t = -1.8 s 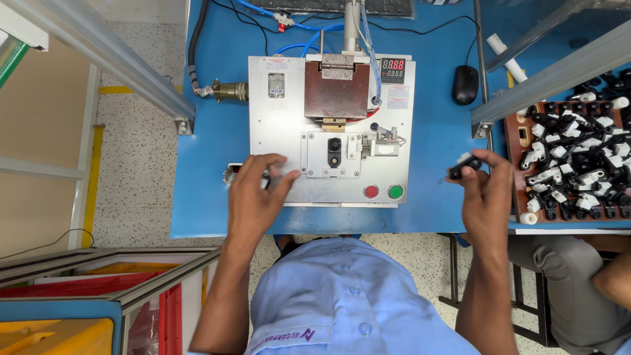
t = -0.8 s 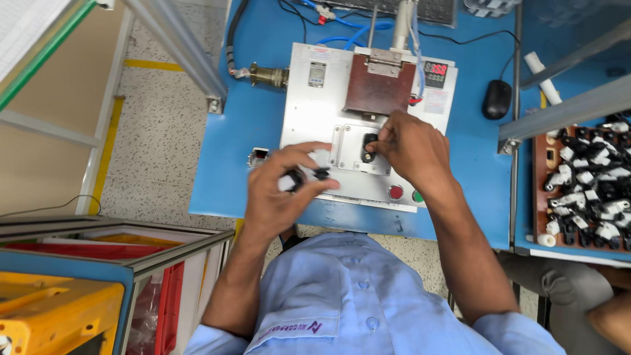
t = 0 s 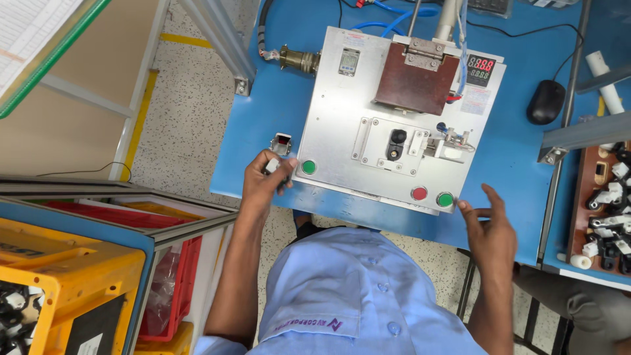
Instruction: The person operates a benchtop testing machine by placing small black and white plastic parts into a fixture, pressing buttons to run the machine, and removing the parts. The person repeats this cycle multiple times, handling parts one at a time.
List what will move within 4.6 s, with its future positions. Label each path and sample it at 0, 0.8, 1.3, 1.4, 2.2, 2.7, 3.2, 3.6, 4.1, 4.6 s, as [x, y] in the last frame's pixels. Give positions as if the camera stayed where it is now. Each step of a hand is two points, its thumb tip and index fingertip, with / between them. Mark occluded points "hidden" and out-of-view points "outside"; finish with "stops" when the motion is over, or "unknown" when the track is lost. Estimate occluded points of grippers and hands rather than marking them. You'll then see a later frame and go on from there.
black and white plastic part: [273, 167] [284, 158] [394, 108] [395, 92] [310, 145] [271, 169] [277, 164] [284, 166] [356, 154] [285, 154]
black and white plastic part: [396, 144] [396, 144] [397, 128] [395, 128] [376, 145] [386, 139] [386, 139] [386, 139] [386, 139] [318, 127]
black and white plastic part: hidden hidden hidden hidden [494, 193] [452, 195] [450, 197] [454, 201] [489, 191] [396, 144]
left hand: [294, 160]/[289, 164] [303, 158]/[299, 150] [398, 122]/[396, 101] [396, 122]/[396, 92] [383, 132]/[375, 111] [298, 160]/[294, 151] [303, 165]/[302, 155] [310, 165]/[305, 157] [381, 153]/[370, 130] [329, 140]/[316, 114]
right hand: [462, 204]/[481, 188] [437, 189]/[429, 182] [574, 172]/[604, 169] [576, 172]/[604, 167] [510, 190]/[507, 178] [440, 190]/[441, 181] [430, 199]/[434, 187] [435, 200]/[440, 189] [489, 201]/[497, 179] [396, 144]/[401, 122]

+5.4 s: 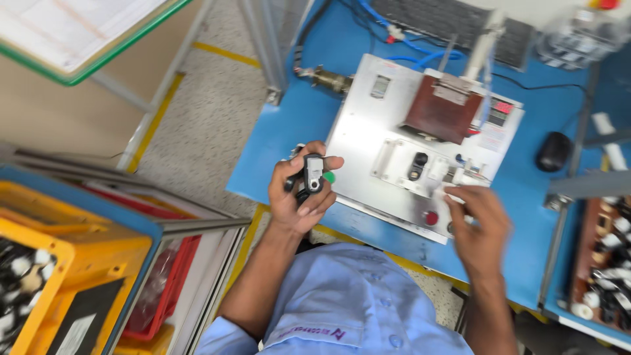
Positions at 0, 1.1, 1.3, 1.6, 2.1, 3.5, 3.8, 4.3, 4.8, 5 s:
black and white plastic part: [291, 183] [321, 160] [405, 149] [411, 143] [419, 133] [305, 166] [304, 168] [356, 164] [416, 138] [399, 147]
black and white plastic part: [417, 166] [417, 166] [417, 156] [411, 159] [411, 154] [407, 165] [407, 165] [407, 165] [412, 165] [415, 165]
left hand: [294, 157]/[321, 151] [341, 161]/[331, 149] [414, 150]/[414, 142] [424, 150]/[428, 132] [428, 145]/[424, 134] [328, 179]/[320, 165] [329, 178]/[319, 165] [381, 165]/[375, 149] [425, 156]/[415, 140] [372, 161]/[357, 152]
right hand: [449, 196]/[451, 188] [450, 219]/[446, 216] [449, 218]/[445, 210] [446, 220]/[445, 208] [455, 223]/[452, 208] [447, 223]/[461, 211] stops

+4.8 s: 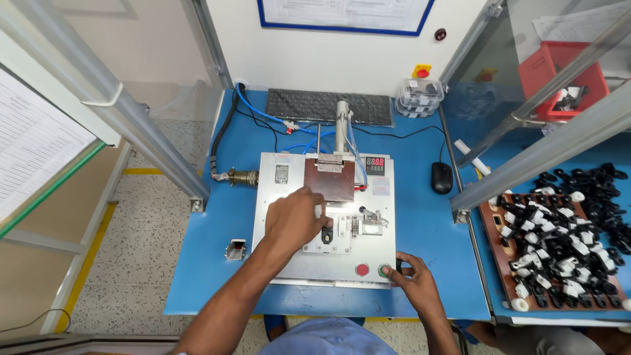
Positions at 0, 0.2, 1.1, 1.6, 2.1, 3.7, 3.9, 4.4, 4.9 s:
black and white plastic part: [318, 210] [308, 221] [258, 273] [318, 232] [234, 271] hidden hidden hidden hidden
black and white plastic part: [327, 231] [328, 230] [328, 230] [332, 227] [261, 255] hidden hidden hidden hidden
black and white plastic part: [402, 267] [403, 268] [418, 282] [364, 232] [326, 228] [330, 241] [330, 241] [330, 241] [336, 236]
left hand: [330, 222]/[320, 212] [291, 239]/[277, 235] [282, 264]/[270, 250] [336, 222]/[326, 209] [267, 259]/[251, 246] unknown
right hand: [385, 268]/[396, 257] [386, 268]/[396, 258] [419, 280]/[419, 268] [365, 236]/[366, 221] [328, 227]/[343, 216] [408, 274]/[417, 258] [388, 277]/[387, 267] [385, 274]/[381, 270] [507, 228]/[515, 237]

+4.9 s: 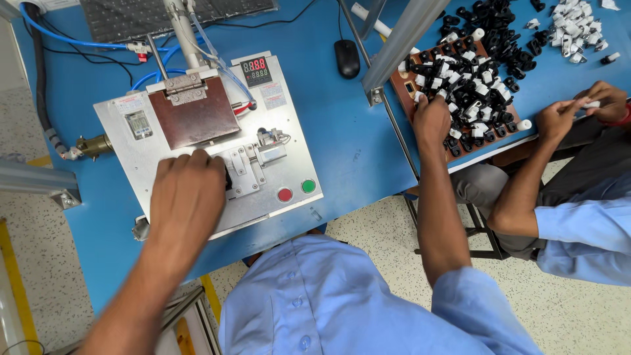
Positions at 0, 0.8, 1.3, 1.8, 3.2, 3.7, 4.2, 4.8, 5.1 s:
black and white plastic part: [228, 178] [226, 183] [230, 184] [230, 184] [130, 207] [163, 226] [176, 244] [145, 248] [187, 196]
black and white plastic part: hidden [399, 127] [343, 194] [333, 190] [225, 190] [232, 186] [221, 184] [221, 184] [218, 175]
left hand: [221, 172]/[215, 165] [211, 173]/[197, 174] [164, 235]/[123, 223] [176, 248]/[161, 232] [115, 240]/[79, 231] [116, 268]/[107, 244] [184, 239]/[166, 231] [170, 236]/[156, 229] [209, 184]/[199, 172]
right hand: [420, 96]/[429, 104] [399, 118]/[408, 113] [337, 191]/[335, 182] [318, 195]/[325, 183] [226, 186]/[221, 163] [241, 186]/[239, 181] [315, 192]/[316, 180] [304, 190]/[303, 187] [362, 157]/[362, 144]

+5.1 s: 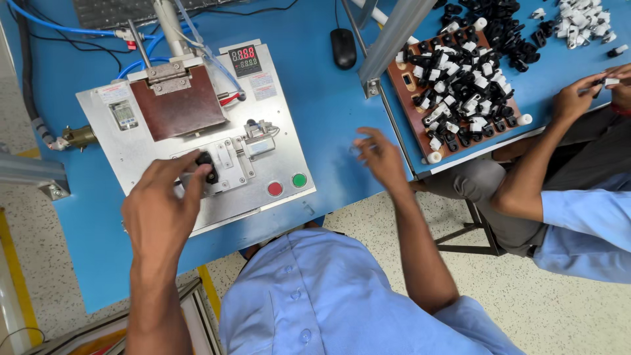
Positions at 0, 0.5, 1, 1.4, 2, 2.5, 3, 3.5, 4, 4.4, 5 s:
black and white plastic part: [179, 189] hidden hidden hidden [169, 245] [149, 241] [140, 252] [126, 268] [135, 262] [141, 258] [158, 252]
black and white plastic part: [207, 167] [201, 165] [210, 177] [189, 194] [189, 194] [189, 194] [189, 192] [61, 268] [78, 288] hidden hidden
black and white plastic part: hidden hidden [383, 123] [342, 169] [333, 178] [342, 170] [258, 181] [217, 187] [215, 182] [210, 183] [210, 183]
left hand: [198, 176]/[188, 164] [196, 164]/[166, 154] [205, 173]/[181, 153] [178, 200]/[151, 210] [179, 242]/[170, 232] [168, 238]/[142, 228] [218, 183]/[193, 173] [125, 251]/[84, 250] [96, 274]/[106, 249] [145, 251]/[142, 259] [169, 247]/[157, 245]
right hand: [357, 145]/[357, 132] [414, 93]/[424, 84] [384, 123]/[386, 117] [347, 165]/[342, 157] [315, 183]/[323, 173] [327, 178]/[330, 161] [264, 185]/[256, 162] [219, 187]/[226, 157] [216, 180]/[222, 172] [320, 176]/[325, 153] [304, 192]/[303, 187]

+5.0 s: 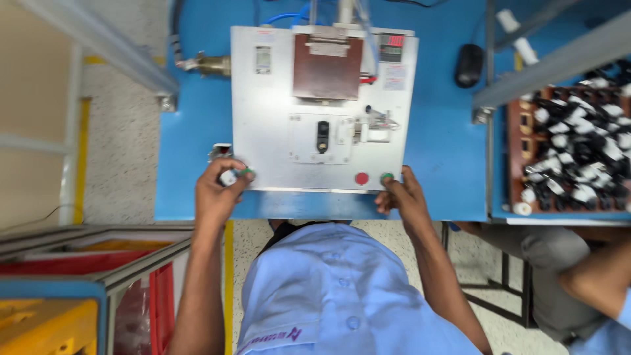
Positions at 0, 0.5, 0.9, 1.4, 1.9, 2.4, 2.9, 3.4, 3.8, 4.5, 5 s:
black and white plastic part: [229, 177] [265, 141] [309, 93] [322, 106] [308, 109] [228, 180] [227, 180] [234, 168] [300, 145] [277, 195] [225, 184]
black and white plastic part: [322, 136] [322, 136] [320, 124] [317, 140] [314, 141] [322, 136] [322, 136] [322, 136] [322, 136] [317, 150] [267, 169]
black and white plastic part: hidden hidden hidden [555, 124] [433, 168] [409, 174] [409, 179] [406, 179] [402, 178] [445, 164] [352, 149]
left hand: [249, 177]/[239, 171] [291, 137]/[284, 119] [326, 120]/[314, 97] [316, 135]/[312, 109] [315, 139]/[307, 114] [251, 173]/[248, 160] [252, 179]/[251, 167] [255, 162]/[246, 148] [323, 142]/[309, 121] [317, 168]/[294, 149] [261, 179]/[244, 159]
right hand: [387, 178]/[385, 173] [443, 153]/[438, 147] [551, 106]/[571, 101] [567, 126]/[568, 117] [433, 161]/[429, 153] [392, 174]/[392, 164] [389, 178]/[390, 170] [387, 176]/[389, 169] [366, 175]/[393, 167] [446, 164]/[452, 149] [359, 148]/[360, 123]

